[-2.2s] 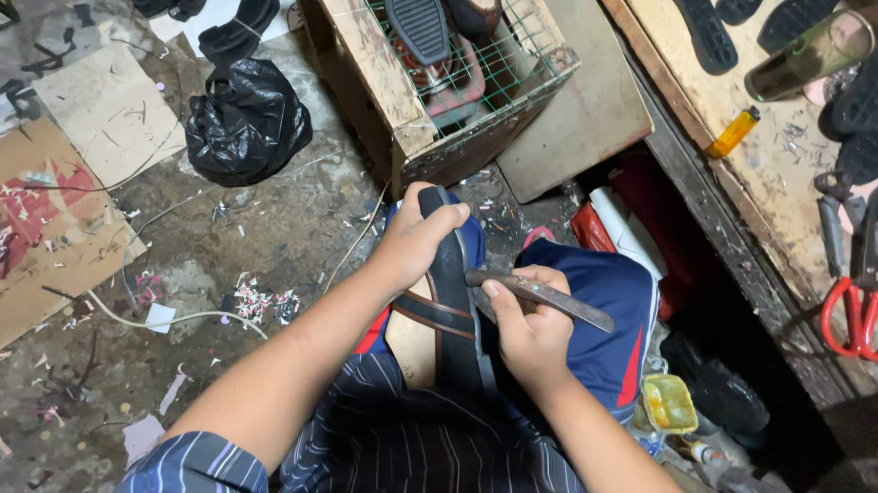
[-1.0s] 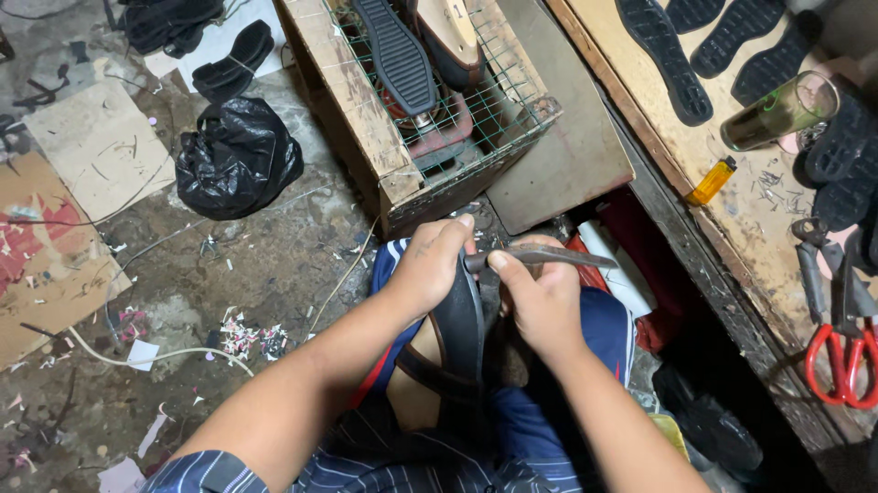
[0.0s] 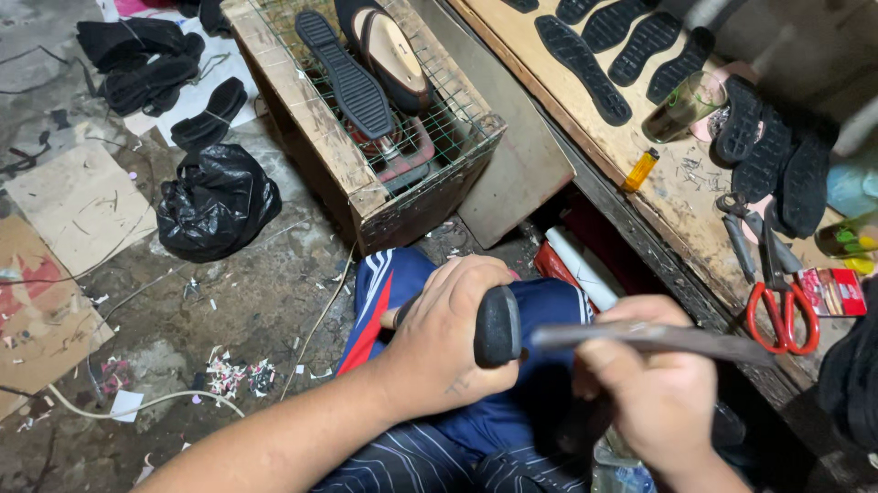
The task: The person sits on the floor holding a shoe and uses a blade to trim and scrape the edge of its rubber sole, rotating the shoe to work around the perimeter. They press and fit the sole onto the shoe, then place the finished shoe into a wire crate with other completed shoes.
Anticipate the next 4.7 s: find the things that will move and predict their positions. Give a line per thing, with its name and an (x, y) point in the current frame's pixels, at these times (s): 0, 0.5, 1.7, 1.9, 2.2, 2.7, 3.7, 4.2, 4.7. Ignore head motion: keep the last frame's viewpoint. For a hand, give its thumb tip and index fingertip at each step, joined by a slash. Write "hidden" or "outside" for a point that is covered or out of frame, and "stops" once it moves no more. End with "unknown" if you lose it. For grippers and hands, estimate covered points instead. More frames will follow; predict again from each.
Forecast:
black shoe with brown strap on wooden last: (487, 326) (478, 319) (412, 267) (414, 270) (409, 269) (409, 278) (468, 314) (476, 304) (474, 305)
cobbler's hammer with wooden handle: (631, 349) (617, 359) (533, 337) (523, 301) (510, 266) (517, 262) (607, 359) (595, 307) (550, 260)
left hand: (508, 358)/(504, 279) (468, 391)/(434, 338) (395, 274)/(416, 259) (398, 274)/(423, 263) (396, 273)/(431, 266) (398, 283)/(431, 280) (442, 243)/(419, 241) (458, 231)/(436, 230) (458, 234)/(433, 226)
right hand: (580, 346)/(595, 321) (529, 375)/(576, 301) (487, 335)/(499, 334) (483, 297)/(491, 297) (470, 269)/(480, 276) (470, 278)/(482, 273) (575, 359)/(577, 332) (547, 324)/(555, 318) (507, 285)/(518, 279)

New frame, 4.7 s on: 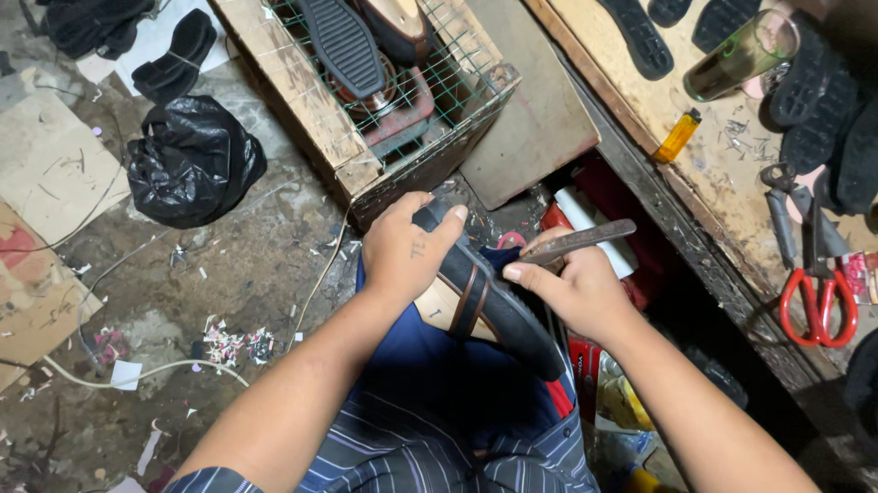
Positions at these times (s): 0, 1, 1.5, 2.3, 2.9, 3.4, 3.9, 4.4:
black shoe with brown strap on wooden last: (477, 297) (477, 304) (489, 311) (469, 273) (512, 305) (511, 307) (508, 319) (514, 314)
cobbler's hammer with wooden handle: (567, 248) (548, 237) (495, 209) (578, 272) outside (533, 350) (560, 349) outside
left hand: (461, 216)/(431, 202) (463, 223)/(433, 209) (464, 226)/(441, 214) (436, 227)/(427, 206) (460, 273)/(440, 262) (459, 282)/(434, 263) (457, 297)/(434, 275) (458, 289)/(436, 269)
right hand: (515, 276)/(528, 267) (505, 268)/(512, 256) (470, 258)/(483, 230) (521, 293)/(525, 284) (569, 410)/(582, 380) (525, 389)/(547, 351) (559, 422)/(579, 391) outside/(607, 441)

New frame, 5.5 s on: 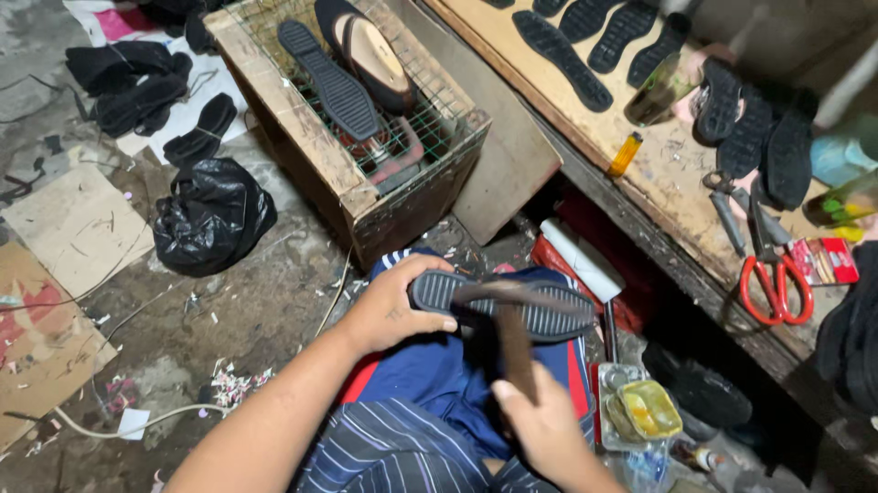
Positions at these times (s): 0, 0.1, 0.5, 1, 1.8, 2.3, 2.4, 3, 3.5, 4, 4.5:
black shoe with brown strap on wooden last: (497, 307) (493, 308) (519, 316) (523, 317) (496, 271) (502, 265) (506, 267) (466, 224) (422, 259) (461, 285) (466, 296)
cobbler's hammer with wooden handle: (513, 336) (555, 345) outside (631, 381) (569, 385) hidden hidden hidden (585, 332) hidden hidden
left hand: (450, 328)/(447, 269) (445, 331)/(441, 273) (485, 302)/(497, 283) (488, 302)/(500, 284) (504, 306)/(494, 255) (475, 259)/(502, 244) (462, 259)/(512, 250) (447, 275)/(469, 236) (347, 239)/(449, 227) (394, 262)/(463, 260) (396, 272)/(467, 266)
right hand: (507, 391)/(509, 383) (540, 409)/(538, 397) (726, 452)/(726, 422) (601, 413)/(602, 420) (562, 437)/(585, 395) (563, 348)/(541, 315) (555, 345)/(534, 303) (499, 366)/(526, 312) (513, 348)/(500, 317) (531, 320)/(518, 289) (532, 328)/(523, 297)

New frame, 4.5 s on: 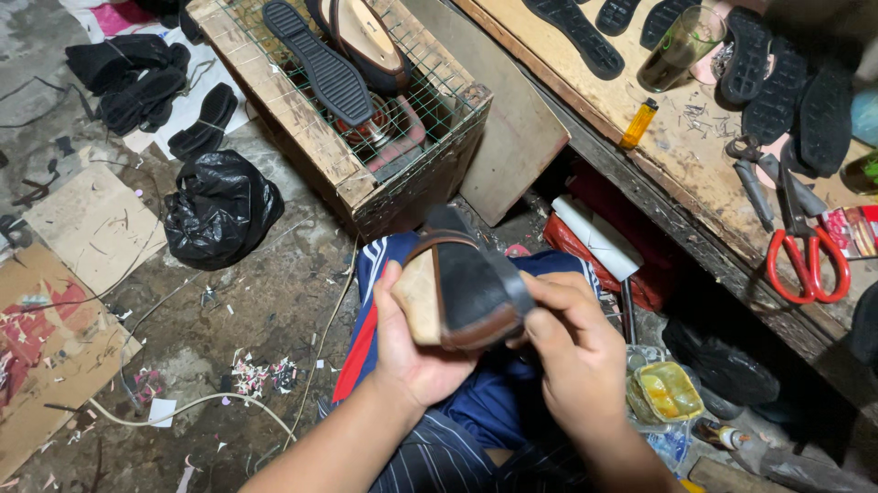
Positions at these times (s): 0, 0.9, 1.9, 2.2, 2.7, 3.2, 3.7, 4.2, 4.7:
black shoe with brown strap on wooden last: (460, 285) (432, 284) (394, 271) (410, 270) (411, 272) (421, 277) (448, 266) (471, 301) (486, 292)
cobbler's hammer with wooden handle: hidden hidden (584, 357) (564, 298) (502, 280) (538, 288) (571, 346) hidden hidden
left hand: (387, 262)/(462, 252) (362, 242)/(402, 232) (403, 221)/(394, 180) (430, 226)/(426, 204) (429, 229)/(425, 202) (449, 236)/(422, 202) (479, 318)/(446, 196) (476, 330)/(469, 235) (485, 346)/(426, 244)
right hand: (529, 318)/(520, 284) (543, 337)/(548, 281) (570, 398)/(601, 382) (536, 322)/(539, 314) (490, 290)/(485, 296) (521, 311)/(519, 282) (567, 375)/(579, 333) (526, 381)/(545, 319) (537, 337)/(552, 294)

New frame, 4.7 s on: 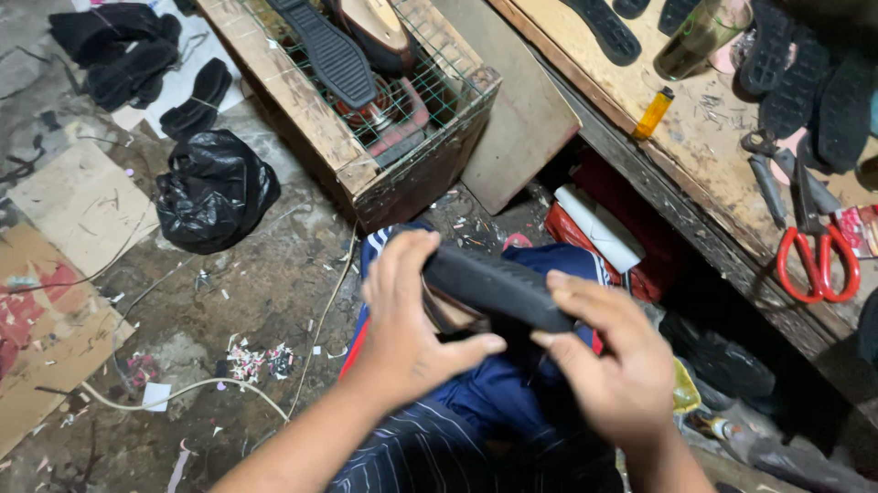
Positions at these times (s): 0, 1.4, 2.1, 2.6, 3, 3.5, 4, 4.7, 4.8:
black shoe with brown strap on wooden last: (491, 292) (433, 294) (407, 267) (399, 257) (396, 264) (394, 250) (404, 257) (424, 258) (424, 258)
cobbler's hammer with wooden handle: hidden (605, 369) (566, 367) (517, 354) (526, 369) (526, 333) (549, 312) (526, 311) (538, 290)
left hand: (489, 346)/(430, 241) (420, 302)/(473, 317) (424, 277)/(437, 259) (418, 274)/(424, 251) (410, 273)/(428, 260) (410, 268)/(419, 250) (419, 280)/(431, 261) (445, 291)/(436, 259) (446, 289)/(445, 262)
right hand: (543, 339)/(561, 296) (485, 392)/(517, 358) (526, 366)/(534, 355) (455, 351)/(492, 357) (464, 369)/(491, 377) (476, 333)/(493, 345) (478, 321)/(502, 330) (476, 331)/(517, 324) (480, 320)/(514, 318)

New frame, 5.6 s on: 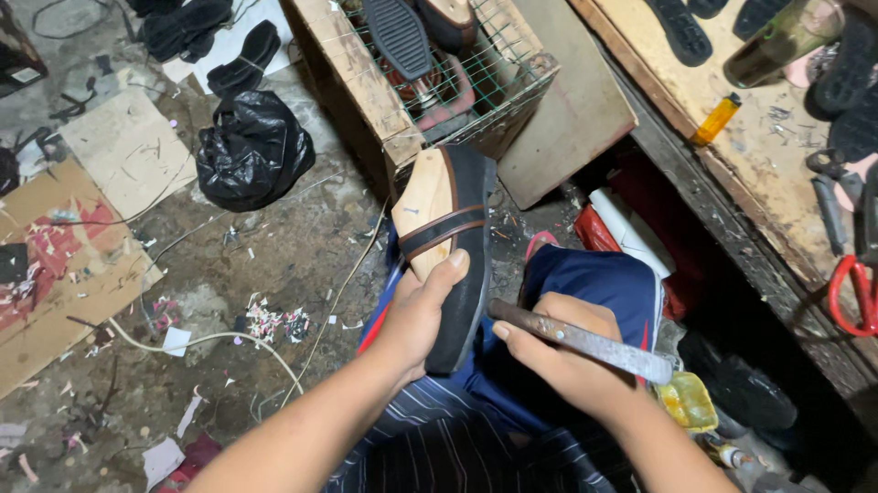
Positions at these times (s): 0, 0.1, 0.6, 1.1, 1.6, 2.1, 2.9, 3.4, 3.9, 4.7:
black shoe with brown strap on wooden last: (446, 246) (445, 251) (448, 237) (444, 238) (438, 253) (439, 234) (447, 241) (491, 248) (504, 271) (780, 332)
cobbler's hammer with wooden handle: (573, 341) (562, 342) (551, 326) (548, 362) (571, 386) (571, 302) (555, 223) (641, 363) (580, 364) (667, 426)
left hand: (456, 257)/(472, 247) (454, 258)/(470, 257) (456, 246)/(469, 249) (457, 244)/(471, 245) (430, 259)/(482, 291) (443, 258)/(473, 252) (459, 266)/(474, 251) (490, 286)/(496, 239) (485, 280)/(511, 262) (530, 225)/(529, 221)
right hand: (503, 334)/(539, 344) (494, 335)/(528, 346) (481, 331)/(499, 331) (473, 351)/(503, 364) (500, 379)/(524, 392) (499, 298)/(526, 314) (499, 231)/(510, 234) (578, 352)/(583, 349) (566, 387)/(587, 353) outside/(819, 386)

